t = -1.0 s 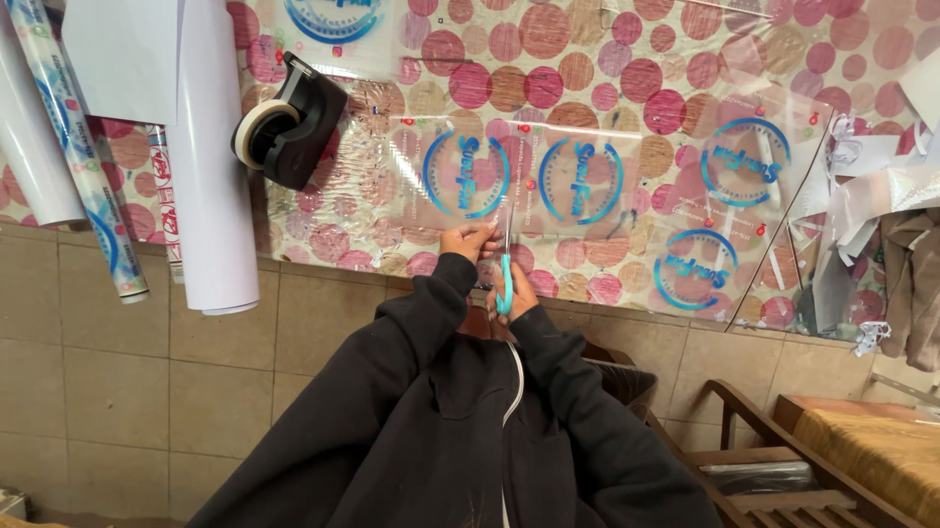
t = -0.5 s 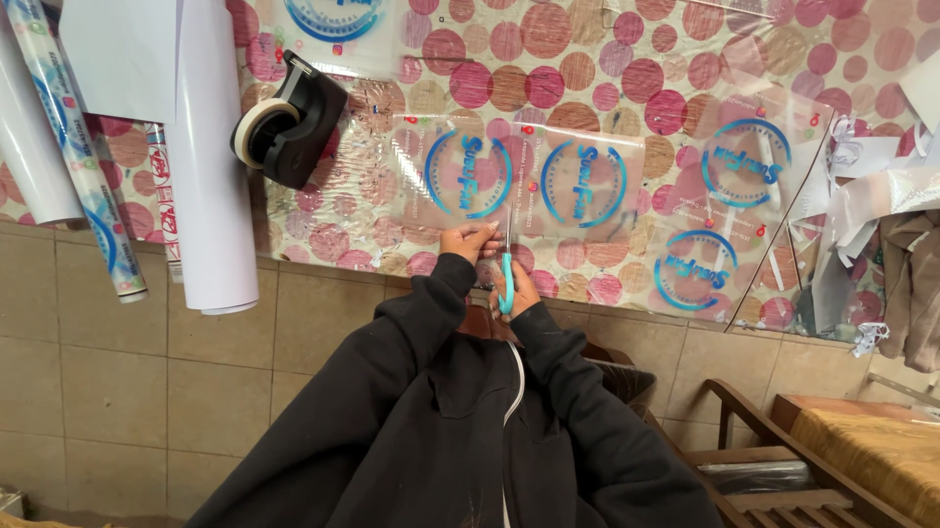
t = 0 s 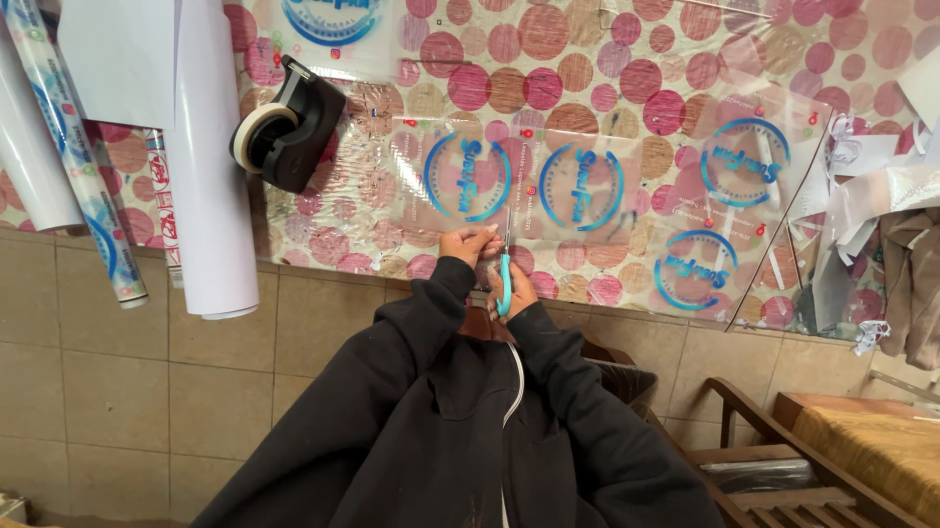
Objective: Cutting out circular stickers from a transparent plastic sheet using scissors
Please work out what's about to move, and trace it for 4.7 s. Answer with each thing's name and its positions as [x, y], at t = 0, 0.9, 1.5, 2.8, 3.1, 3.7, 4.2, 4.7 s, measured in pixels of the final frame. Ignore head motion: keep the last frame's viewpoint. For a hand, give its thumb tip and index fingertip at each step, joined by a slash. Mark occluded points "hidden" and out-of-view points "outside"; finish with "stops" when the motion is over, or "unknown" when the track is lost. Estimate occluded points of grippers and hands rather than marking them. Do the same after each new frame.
turquoise-handled scissors: [505, 265] [510, 253] [512, 248] [517, 240] [520, 237] [519, 238] [517, 236] [548, 253]
clear plastic sheet with blue circular logo: [467, 177] [468, 185] [469, 195] [471, 209] [473, 213] [472, 216] [470, 220] [483, 240]
clear plastic sheet with blue circular logo: [582, 188] [585, 194] [587, 204] [590, 224] [593, 228] stops
left hand: [497, 226]/[496, 228] [496, 234]/[493, 236] [496, 248]/[493, 249] [495, 263]/[491, 264] [497, 268]/[493, 270] [497, 269]/[488, 277] [495, 273]/[493, 276] [456, 280]/[439, 284]
right hand: [487, 268]/[488, 276] [490, 254]/[486, 257] [496, 248]/[492, 254] [497, 239]/[498, 258] [499, 233]/[502, 253] [494, 238]/[502, 260] [494, 236]/[498, 258] [514, 266]/[527, 255]

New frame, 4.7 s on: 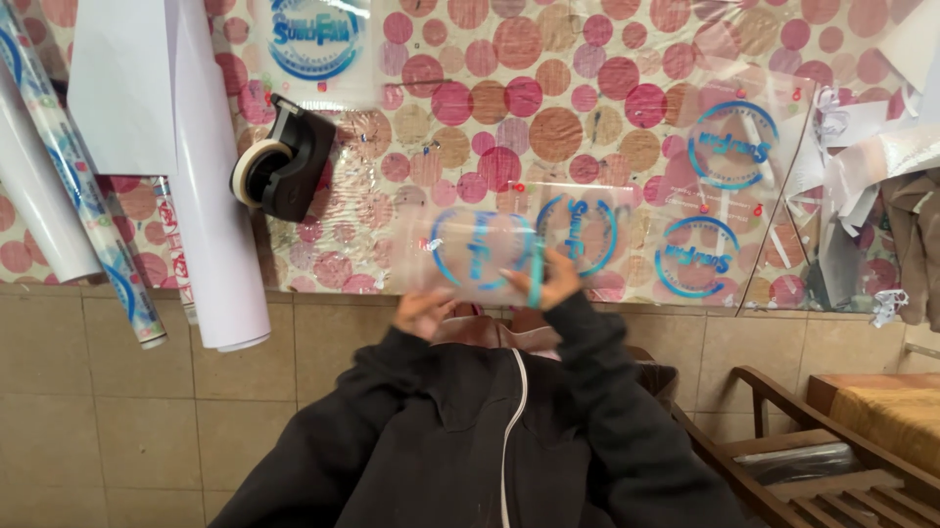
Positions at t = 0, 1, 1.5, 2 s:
turquoise-handled scissors: [538, 257] [619, 247] [620, 247] [619, 255]
clear plastic sheet with blue circular logo: [473, 251] [574, 241] [579, 241] [357, 44]
left hand: [452, 292]/[435, 298] [534, 233]/[507, 222] [534, 235]/[525, 221] [354, 107]/[361, 123]
right hand: [505, 272]/[518, 261] [598, 270]/[623, 259] [603, 269]/[625, 250] [587, 266]/[615, 271]

